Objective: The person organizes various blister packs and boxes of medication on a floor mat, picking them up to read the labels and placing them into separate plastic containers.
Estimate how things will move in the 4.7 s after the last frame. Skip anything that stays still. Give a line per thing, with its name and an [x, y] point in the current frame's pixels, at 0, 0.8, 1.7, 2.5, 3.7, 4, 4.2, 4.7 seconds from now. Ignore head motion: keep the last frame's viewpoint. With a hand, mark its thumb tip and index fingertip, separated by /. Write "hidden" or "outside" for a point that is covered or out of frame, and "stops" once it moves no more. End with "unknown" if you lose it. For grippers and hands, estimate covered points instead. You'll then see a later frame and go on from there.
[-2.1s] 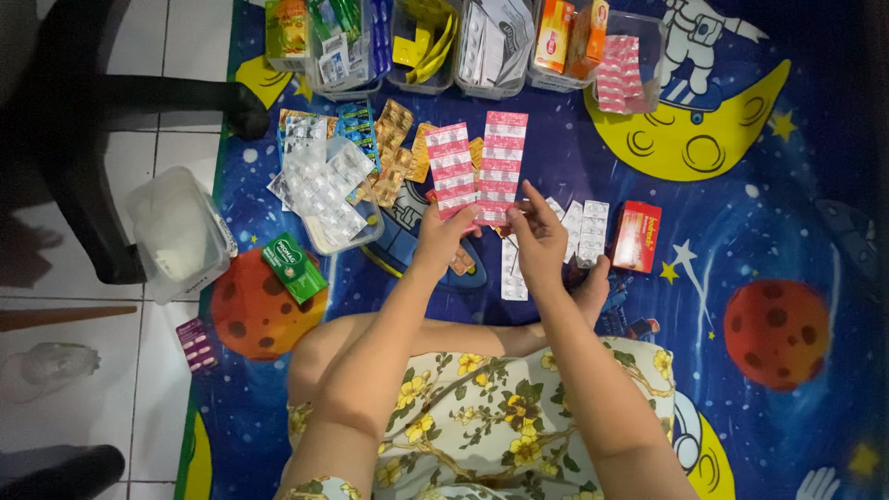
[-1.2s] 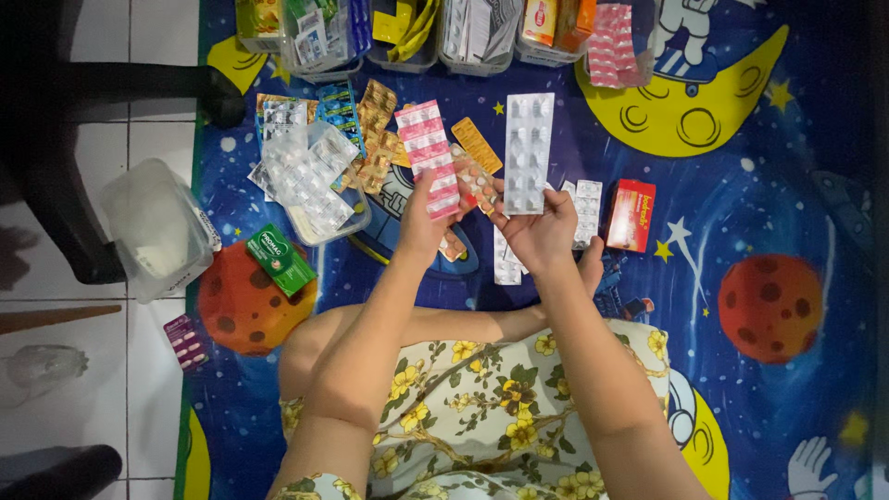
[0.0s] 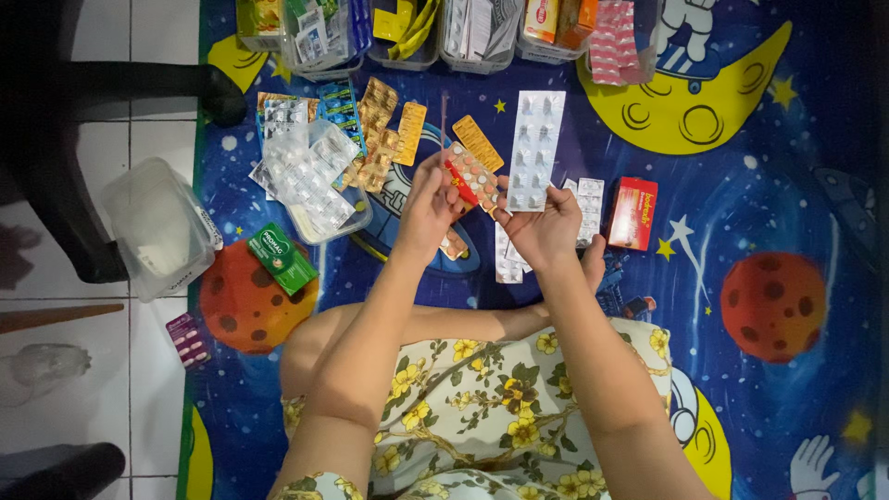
pink and silver blister pack: [535, 150] [537, 151] [539, 150] [608, 94] [620, 37] stops
pink and silver blister pack: [444, 150] [431, 151] [437, 157] [439, 151] [465, 160] [474, 167] stops
left hand: [435, 170]/[449, 153] [423, 167]/[458, 156] [411, 167]/[458, 173] [414, 166]/[458, 169] [441, 167]/[481, 167] [470, 192]/[482, 176] [468, 190]/[484, 177] [452, 171]/[486, 166]
right hand: [553, 187]/[518, 171] [554, 188]/[518, 172] [557, 188]/[524, 169] [607, 122]/[589, 138] [527, 217]/[522, 195] [499, 213]/[499, 194] stops

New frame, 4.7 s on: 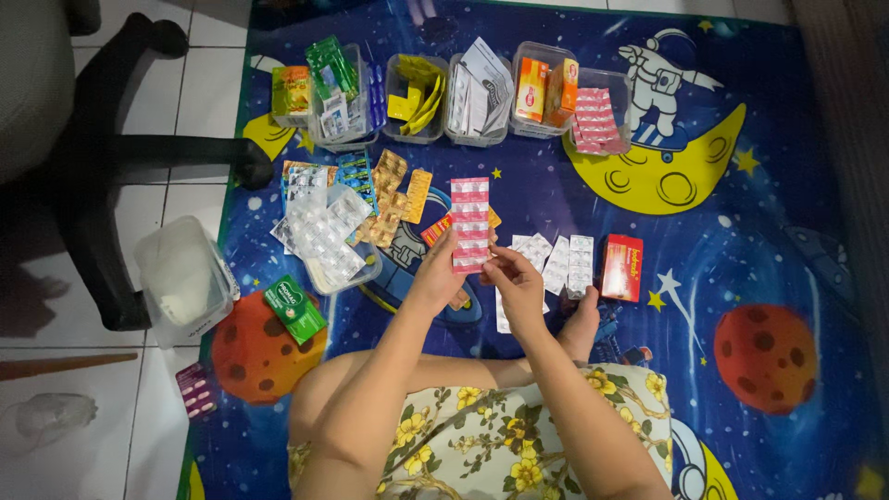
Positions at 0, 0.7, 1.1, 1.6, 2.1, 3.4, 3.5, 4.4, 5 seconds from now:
left hand: [451, 229]/[481, 225] [447, 230]/[475, 221] [444, 232]/[474, 223] [452, 239]/[476, 224] [456, 241]/[480, 224] [465, 255]/[467, 231] [466, 255]/[466, 230] [455, 249]/[453, 225] [456, 248]/[453, 226]
right hand: [490, 267]/[492, 250] [485, 265]/[487, 245] [475, 271]/[481, 246] [452, 287]/[485, 245] [452, 283]/[485, 243] [496, 262]/[488, 246] [495, 262]/[488, 246] [487, 266]/[485, 258] [487, 269]/[487, 258]

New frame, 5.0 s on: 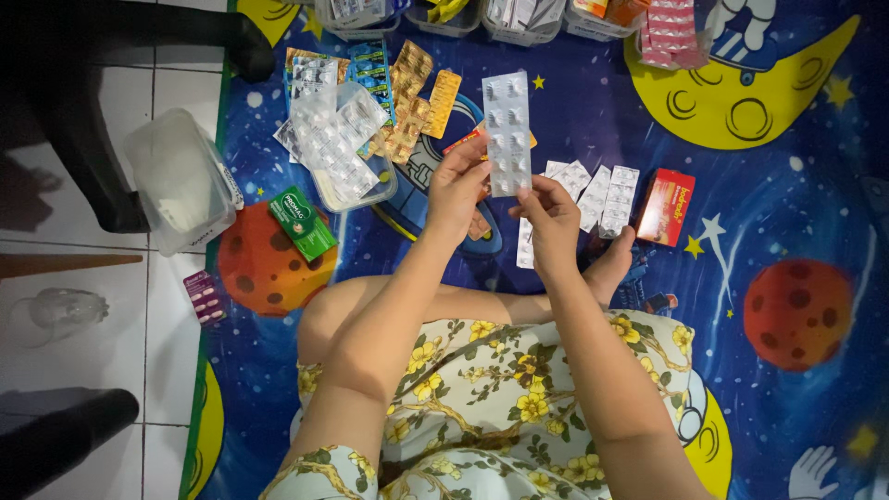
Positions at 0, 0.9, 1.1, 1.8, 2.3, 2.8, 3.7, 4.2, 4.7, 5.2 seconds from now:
pink and silver blister pack: [508, 133] [539, 118] [584, 101] [667, 52] hidden hidden hidden hidden hidden hidden
small strip of pink tablets: hidden hidden hidden hidden hidden hidden hidden [582, 197] [585, 192] [574, 155]
silver blister pack with green print: hidden hidden hidden hidden hidden [585, 167] [501, 145] [496, 156] [496, 169] [509, 175]
white blister pack: hidden hidden hidden hidden hidden hidden [485, 143] [474, 147] [476, 158] [492, 175]
white blister pack: [526, 242] [526, 242] [526, 242] [526, 242] [526, 242] [526, 242] [545, 211] [534, 208] stops
left hand: [488, 165]/[488, 137] [558, 499]/[563, 450] outside [497, 169]/[482, 154] [499, 179]/[489, 157] [499, 181]/[493, 163] [483, 160]/[479, 143] [473, 175]/[462, 141] [468, 186]/[458, 152] [480, 199]/[473, 167]
right hand: [523, 193]/[522, 180] [548, 181]/[546, 180] [582, 173]/[580, 173] [618, 126]/[633, 116] [569, 203]/[584, 188] [581, 198]/[599, 191] [566, 223]/[574, 214] [588, 210]/[603, 193] [550, 210]/[577, 192] [575, 179]/[591, 155]

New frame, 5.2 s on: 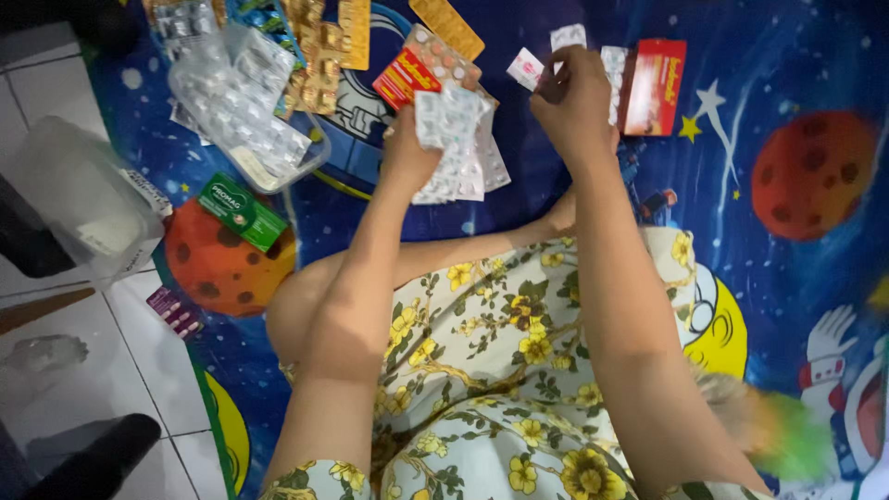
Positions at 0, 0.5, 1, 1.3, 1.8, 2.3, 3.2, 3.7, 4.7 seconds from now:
small strip of pink tablets: [531, 71] [471, 106] [468, 98] [477, 103] [481, 109] [481, 108] [463, 87] [461, 87] [478, 98]
silver blister pack with green print: [447, 125] [444, 173] stops
white blister pack: [429, 128] [430, 188] stops
left hand: [437, 146]/[419, 110] [447, 105]/[454, 89] [432, 101]/[444, 81] [448, 115]/[446, 109] [468, 137]/[457, 126] [467, 134]/[457, 124] [437, 110]/[436, 85] [438, 111]/[431, 72] [468, 130]/[455, 80]
right hand: [538, 100]/[552, 67] [483, 125]/[481, 89] [492, 117]/[501, 73] [505, 103]/[518, 73] [509, 102]/[518, 77] [509, 100]/[514, 75] [506, 92]/[502, 68] stops

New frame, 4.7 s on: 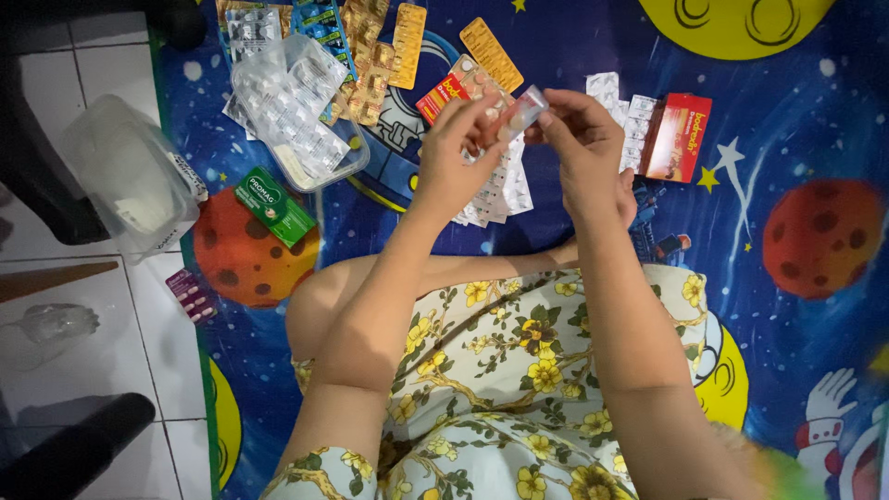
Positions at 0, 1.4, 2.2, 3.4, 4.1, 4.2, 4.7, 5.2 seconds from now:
small strip of pink tablets: [517, 117] [487, 86] [579, 21] hidden hidden hidden hidden hidden
silver blister pack with green print: [490, 192] [490, 192] [490, 192] [558, 178] [646, 269] [652, 244] [621, 153] [548, 154]
white blister pack: [468, 208] [468, 208] [468, 208] [468, 208] [542, 172] [539, 155] [544, 135] [551, 141]
white blister pack: [517, 182] [517, 182] [517, 182] [517, 182] [517, 182] [517, 182] [486, 158] [480, 196]
left hand: [504, 146]/[498, 98] [486, 96]/[489, 84] [490, 115]/[477, 106] [437, 331]/[438, 299] [343, 273]/[334, 269] [371, 255]/[358, 251] [485, 174]/[482, 164] [499, 171]/[499, 160]
right hand: [543, 117]/[547, 95] [527, 99]/[516, 101] [607, 51]/[594, 62] [531, 166]/[567, 138] [551, 184]/[565, 151] [554, 168]/[562, 142] [562, 146]/[561, 129] [527, 177]/[515, 163]

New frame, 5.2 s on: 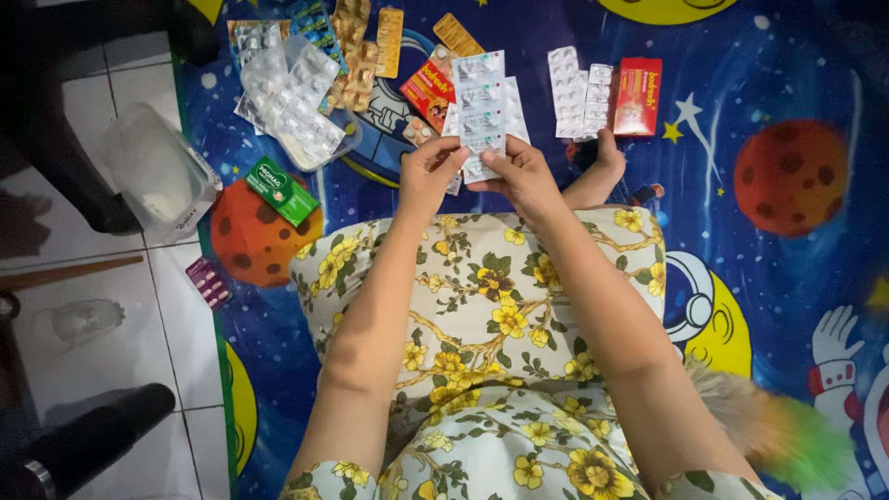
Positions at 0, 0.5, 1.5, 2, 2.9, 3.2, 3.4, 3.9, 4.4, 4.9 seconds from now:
silver blister pack with green print: [481, 115] [470, 121] [465, 121] [463, 123] [439, 137] [440, 136] [438, 136] [420, 122] [421, 140] [421, 141]
left hand: [464, 155]/[464, 145] [449, 143]/[449, 135] [446, 147]/[450, 136] [446, 148]/[447, 138] [422, 138]/[460, 130] [416, 135]/[455, 125] [414, 133]/[453, 122] [431, 144]/[444, 131] [442, 145]/[449, 143] [444, 145]/[450, 142]
right hand: [486, 155]/[476, 144] [482, 165]/[475, 155] [489, 164]/[481, 150] [488, 165]/[480, 153] [445, 198]/[456, 158] [451, 193]/[452, 160] [453, 193]/[452, 162] [469, 181]/[469, 156] [474, 175]/[485, 149] [471, 177]/[479, 153]

